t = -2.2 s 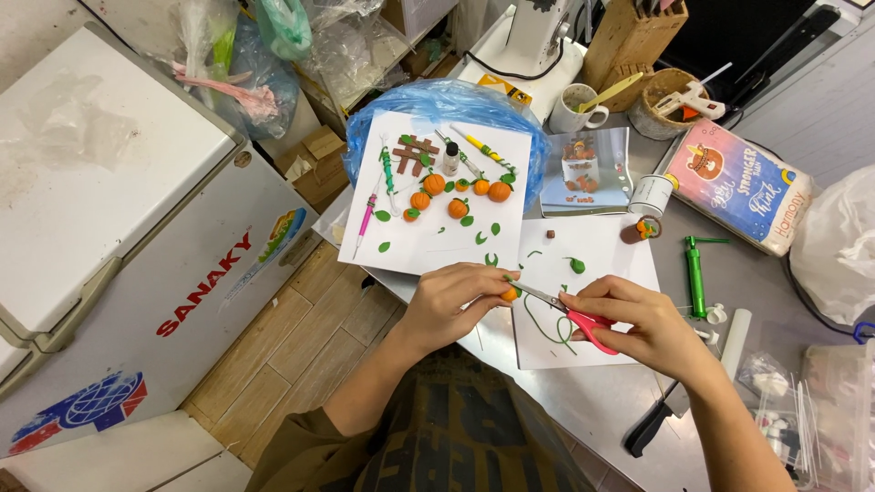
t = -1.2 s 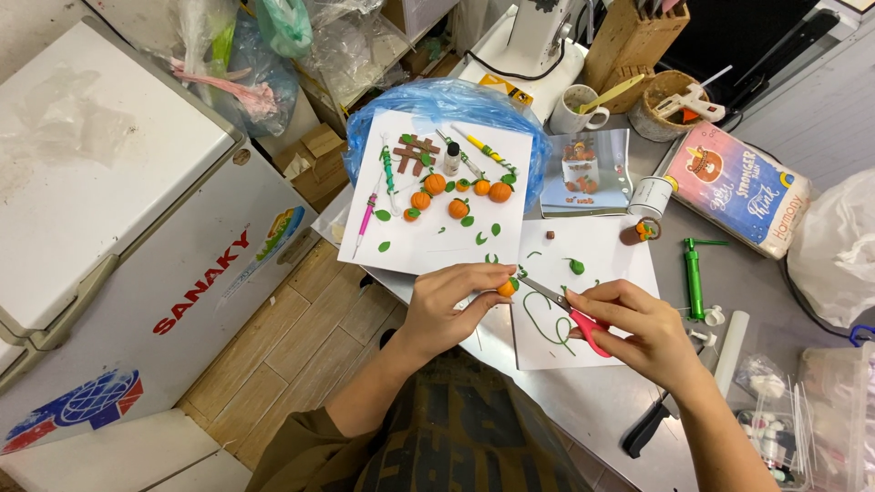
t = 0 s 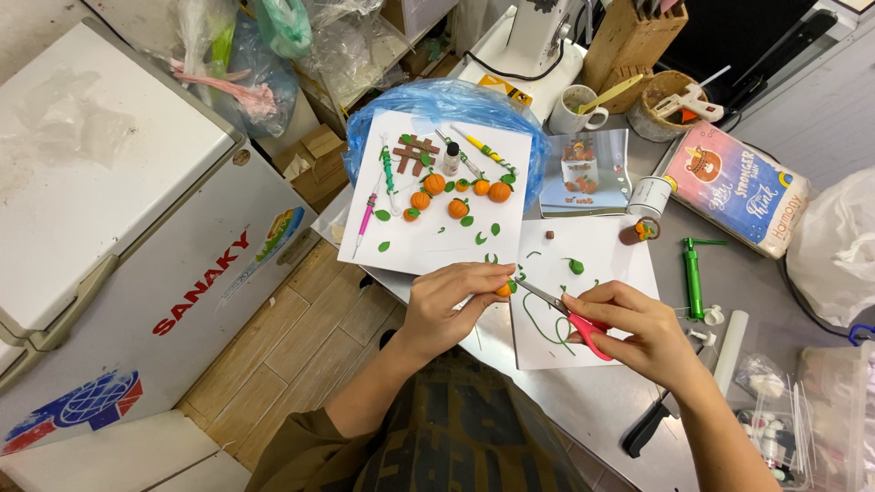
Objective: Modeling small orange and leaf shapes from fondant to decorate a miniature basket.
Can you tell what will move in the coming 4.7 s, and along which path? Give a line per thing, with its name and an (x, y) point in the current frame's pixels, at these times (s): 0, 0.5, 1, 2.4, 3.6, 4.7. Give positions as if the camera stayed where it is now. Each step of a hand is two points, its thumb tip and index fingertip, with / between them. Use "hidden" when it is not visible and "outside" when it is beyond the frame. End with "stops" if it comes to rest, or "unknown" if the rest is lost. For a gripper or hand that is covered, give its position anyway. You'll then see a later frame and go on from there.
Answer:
right hand: (582, 335)/(566, 299) (579, 334)/(563, 300) (580, 335)/(562, 303) (585, 347)/(567, 303) (603, 357)/(582, 310) (587, 349)/(567, 306)

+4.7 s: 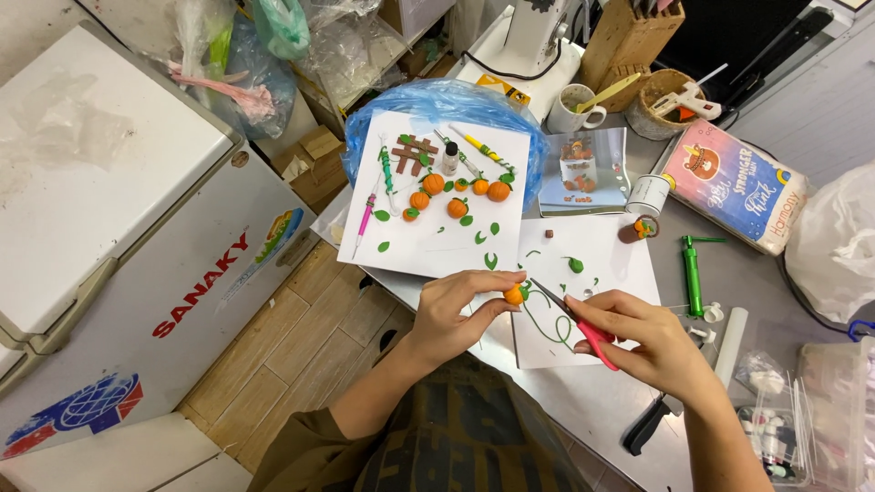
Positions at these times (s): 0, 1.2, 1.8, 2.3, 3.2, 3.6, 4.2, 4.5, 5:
red-handled scissors: (574, 317) (587, 300) (576, 329) (576, 327) (574, 330) (573, 330) (624, 309) (611, 300) (625, 298)
small fondant orange with green leaf: (515, 294) (521, 300) (532, 307) (531, 305) (527, 306) (527, 306) (543, 315) (546, 316) (538, 308)
left hand: (513, 301)/(510, 281) (525, 311)/(517, 292) (531, 313)/(533, 294) (530, 312)/(531, 294) (527, 311)/(530, 293) (526, 311)/(530, 293) (538, 316)/(543, 301) (540, 314)/(546, 303) (535, 315)/(535, 292)
right hand: (587, 344)/(567, 301) (590, 315)/(589, 298) (583, 352)/(578, 318) (587, 352)/(578, 321) (588, 356)/(576, 324) (583, 358)/(574, 324) (575, 324)/(601, 310) (560, 313)/(589, 302) (573, 300)/(601, 295)

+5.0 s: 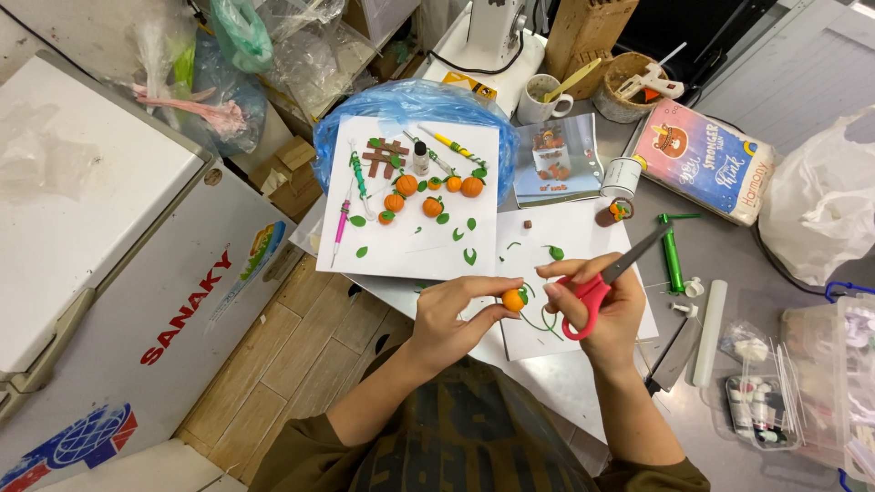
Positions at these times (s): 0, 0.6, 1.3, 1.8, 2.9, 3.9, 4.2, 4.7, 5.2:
red-handled scissors: (600, 282) (579, 280) (537, 249) (535, 246) (551, 257) (536, 276) (546, 255) (547, 269) (563, 284)
small fondant orange with green leaf: (514, 299) (514, 301) (500, 263) (502, 259) (497, 255) (489, 253) (491, 247) (464, 206) (461, 206)
left hand: (512, 307)/(510, 284) (513, 310)/(507, 286) (501, 267)/(482, 247) (498, 270)/(479, 243) (490, 259)/(473, 240) (483, 259)/(467, 242) (484, 253)/(469, 230) (463, 211)/(466, 184) (457, 199)/(465, 175)
right hand: (551, 288)/(576, 281) (534, 294)/(560, 281) (511, 264)/(521, 253) (512, 262)/(521, 251) (510, 263)/(534, 254) (505, 270)/(522, 261) (512, 258)/(530, 245) (520, 272)/(531, 262) (537, 286)/(548, 278)

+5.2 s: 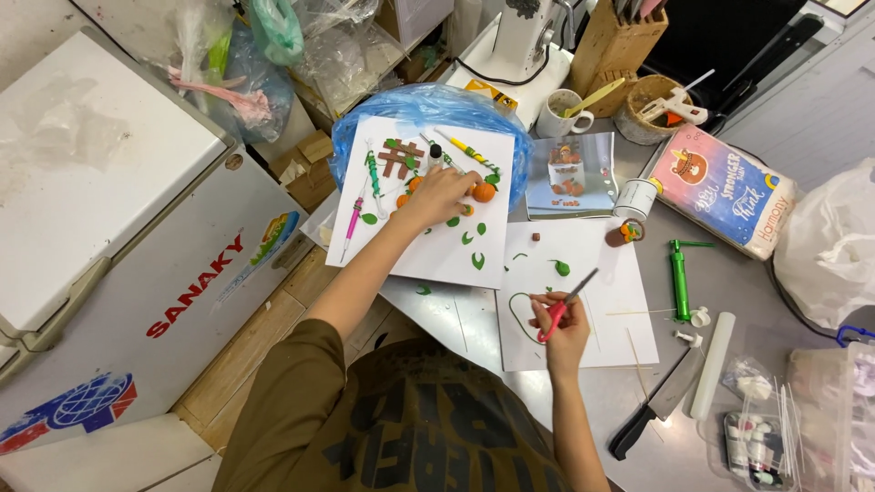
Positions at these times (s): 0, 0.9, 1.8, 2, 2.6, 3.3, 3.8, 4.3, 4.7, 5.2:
red-handled scissors: (563, 303) (626, 349) stops
long green fondant string: (521, 325) (521, 325) (521, 325) (521, 325) (521, 325) (521, 325) (537, 314) (615, 323) (634, 337) (613, 334)
left hand: (467, 208)/(477, 185) (381, 261)/(370, 251) (403, 253)/(399, 244) (404, 277)/(404, 266) (497, 312)/(495, 303) (483, 354)/(482, 344) (519, 280)/(515, 258) (590, 337)/(585, 338) (562, 321)/(549, 341) (569, 293)/(580, 272)
right hand: (537, 303)/(549, 296) (607, 361)/(644, 339) (564, 285)/(578, 275) (570, 282)/(581, 269) (575, 278)/(578, 278) (559, 320)/(573, 299) (547, 335)/(554, 334) (618, 324)/(622, 309) (669, 345)/(671, 325) (610, 386)/(605, 375)

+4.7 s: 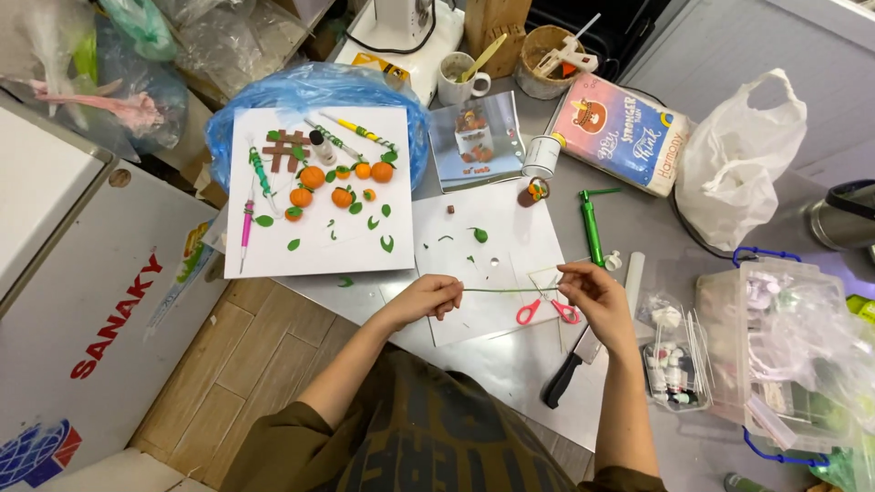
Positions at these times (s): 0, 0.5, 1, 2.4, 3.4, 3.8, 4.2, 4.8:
long green fondant string: (509, 290) (481, 290) (476, 322) (490, 308) (524, 323) (512, 302) (495, 307) (531, 328)
left hand: (463, 287)/(455, 309) (454, 259)/(465, 235) (457, 263)/(464, 269) (459, 264)/(477, 273) (490, 336)/(492, 337) (469, 298)/(483, 309) (475, 266)/(483, 261) (494, 342)/(497, 344)
right hand: (561, 289)/(561, 269) (512, 340)/(508, 330) (509, 364)/(508, 349) (504, 348)/(506, 341) (556, 315)/(555, 304) (545, 316)/(544, 310) (506, 359)/(510, 350) (555, 301)/(559, 292)

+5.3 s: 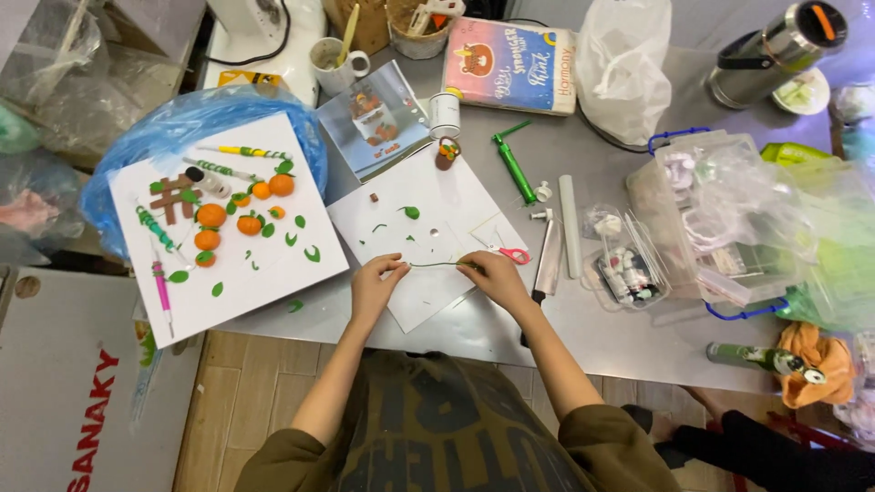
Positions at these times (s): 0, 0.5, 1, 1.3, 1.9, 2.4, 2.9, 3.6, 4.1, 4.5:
long green fondant string: (432, 264) (417, 274) (492, 251) (490, 245) (466, 264) (449, 262) (442, 254) (436, 318) (460, 219) (457, 245)
left hand: (408, 268)/(405, 267) (468, 289)/(467, 267) (433, 266)/(433, 274) (413, 255)/(413, 259) (400, 271)/(406, 262) (384, 280)/(391, 272) (399, 298)/(400, 305) (415, 271)/(415, 267) (431, 349)/(441, 353) (396, 294)/(408, 301)
right hand: (460, 269)/(462, 263) (465, 282)/(461, 275) (559, 243)/(555, 235) (572, 238)/(570, 231) (537, 253)/(534, 249) (508, 238)/(505, 230) (494, 219)/(489, 211) (482, 355)/(473, 337) (515, 149)/(513, 142) (513, 191)/(507, 179)

